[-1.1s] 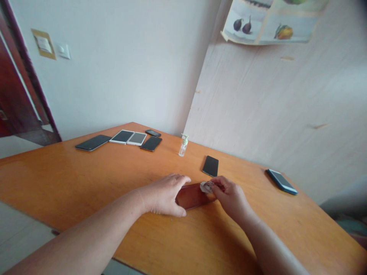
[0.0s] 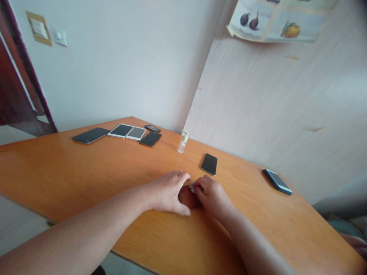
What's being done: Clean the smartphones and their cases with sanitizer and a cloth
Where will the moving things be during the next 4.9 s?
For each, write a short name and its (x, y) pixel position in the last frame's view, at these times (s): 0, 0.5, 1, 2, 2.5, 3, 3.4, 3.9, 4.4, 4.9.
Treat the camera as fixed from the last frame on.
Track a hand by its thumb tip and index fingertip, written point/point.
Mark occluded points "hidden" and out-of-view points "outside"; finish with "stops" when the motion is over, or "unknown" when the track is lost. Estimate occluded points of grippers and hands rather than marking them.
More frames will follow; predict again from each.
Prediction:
translucent reddish-brown phone case: (189, 197) (184, 195) (194, 188) (183, 192) (189, 200) (190, 202) (196, 207) stops
small white cleaning wipe: (192, 188) (200, 190) (208, 191) (192, 199) (200, 186) (193, 181) (189, 183) (190, 180) (190, 199) (196, 189)
left hand: (188, 215)/(190, 184) (186, 212)/(190, 185) (177, 184)/(183, 175) (174, 167)/(174, 164) (181, 170)/(181, 170) (182, 172)/(182, 175) (181, 175)/(182, 176) (186, 177)/(185, 177) (183, 178)/(184, 178) (187, 179)/(185, 177)
right hand: (198, 188)/(194, 190) (195, 197)/(189, 199) (215, 189)/(210, 191) (197, 202)/(197, 201) (207, 188)/(203, 187) (200, 180)/(198, 179) (188, 185)/(186, 184) (189, 181)/(189, 181) (192, 203)/(187, 207) (195, 191)/(190, 192)

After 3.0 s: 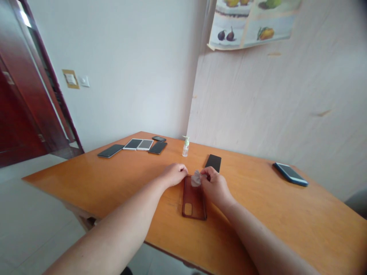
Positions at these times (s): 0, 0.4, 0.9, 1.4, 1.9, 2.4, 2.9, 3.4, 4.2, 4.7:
small white cleaning wipe: (196, 179) (193, 181) (195, 179) (194, 195) (199, 185) (204, 192) (206, 185) (190, 180) (206, 189) (201, 204)
left hand: (186, 172)/(187, 175) (186, 175)/(187, 176) (191, 177)/(190, 177) (188, 178)/(189, 178) (191, 178)/(190, 177) (192, 179)/(191, 177) (193, 181)/(191, 177) (192, 188)/(191, 177) (193, 189)/(194, 178) (193, 189)/(195, 179)
right hand: (202, 177)/(201, 177) (193, 183)/(191, 183) (194, 180)/(194, 181) (196, 197)/(192, 202) (198, 188)/(194, 189) (202, 186)/(199, 187) (207, 182)/(204, 181) (192, 180)/(190, 182) (205, 181)/(204, 181) (200, 196)/(203, 199)

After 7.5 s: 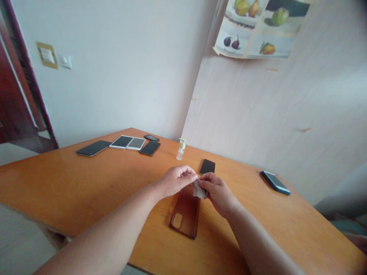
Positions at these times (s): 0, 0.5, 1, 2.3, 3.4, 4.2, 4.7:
translucent reddish-brown phone case: (186, 209) (186, 209) (186, 208) (188, 188) (184, 191) (179, 210) (177, 211)
small white cleaning wipe: (200, 189) (193, 180) (202, 186) (209, 176) (205, 195) (194, 186) (189, 195)
left hand: (197, 177)/(196, 178) (195, 177)/(191, 176) (187, 181)/(182, 183) (195, 173)/(200, 181) (178, 217)/(172, 180) (178, 236)/(167, 196) (175, 236)/(167, 195)
right hand: (198, 181)/(201, 180) (197, 180)/(191, 177) (203, 180)/(202, 180) (209, 178)/(206, 178) (203, 188)/(205, 192) (196, 186)/(195, 187) (193, 197)/(192, 197)

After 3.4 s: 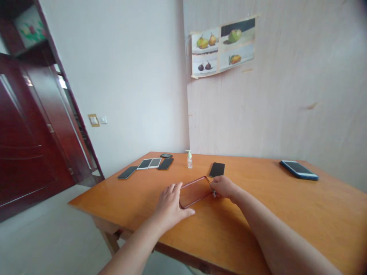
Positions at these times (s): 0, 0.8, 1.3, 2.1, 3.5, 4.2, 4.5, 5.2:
translucent reddish-brown phone case: (194, 192) (190, 205) (189, 206) (192, 199) (193, 207) (192, 201) (192, 201) (198, 199)
small white cleaning wipe: (215, 192) (202, 186) (200, 195) (181, 213) (204, 194) (202, 192) (200, 191) (205, 180)
left hand: (191, 211)/(182, 184) (192, 224)/(180, 197) (190, 225)/(179, 196) (190, 225)/(177, 188) (191, 224)/(180, 192) (192, 215)/(183, 187) (191, 215)/(184, 187) (204, 175)/(201, 174)
right hand: (212, 188)/(214, 190) (203, 186)/(204, 187) (203, 195)/(203, 196) (187, 211)/(177, 214) (208, 192)/(209, 193) (206, 191)/(208, 194) (204, 192)/(205, 193) (207, 174)/(209, 173)

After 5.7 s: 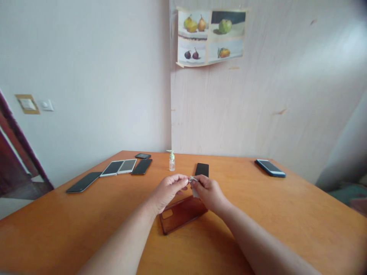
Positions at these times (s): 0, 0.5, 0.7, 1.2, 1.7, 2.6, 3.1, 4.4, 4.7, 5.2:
translucent reddish-brown phone case: (183, 213) (183, 213) (184, 214) (195, 206) (197, 206) (195, 207) (199, 205) (191, 211) (193, 212) (194, 218)
small white cleaning wipe: (194, 187) (215, 176) (212, 189) (207, 194) (206, 195) (201, 201) (207, 195) (196, 203) (205, 193) (206, 194)
left hand: (188, 181)/(190, 182) (192, 196)/(188, 191) (195, 216)/(188, 199) (196, 221)/(195, 200) (200, 221)/(196, 189) (200, 221)/(197, 190) (190, 212)/(198, 192) (187, 204)/(189, 203) (186, 206)/(191, 205) (185, 209)/(191, 210)
right hand: (192, 181)/(190, 184) (215, 170)/(214, 174) (209, 181)/(209, 184) (205, 191)/(203, 191) (208, 195)/(207, 195) (207, 202)/(203, 203) (209, 194)/(208, 195) (199, 203)/(196, 205) (207, 192)/(206, 194) (206, 195)/(205, 196)

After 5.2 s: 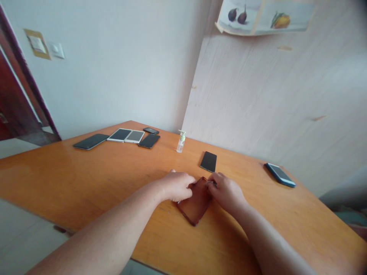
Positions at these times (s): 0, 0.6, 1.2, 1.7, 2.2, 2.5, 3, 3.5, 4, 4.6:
small white cleaning wipe: (210, 183) (204, 185) (199, 193) (184, 208) (195, 211) (199, 203) (210, 186) (212, 185) (199, 196) (207, 198)
right hand: (211, 184)/(210, 185) (202, 186)/(198, 186) (201, 195)/(194, 196) (192, 207)/(186, 211) (204, 210)/(198, 216) (206, 202)/(200, 205) (213, 184)/(211, 184) (213, 179)/(213, 181) (205, 199)/(200, 199) (213, 200)/(206, 202)

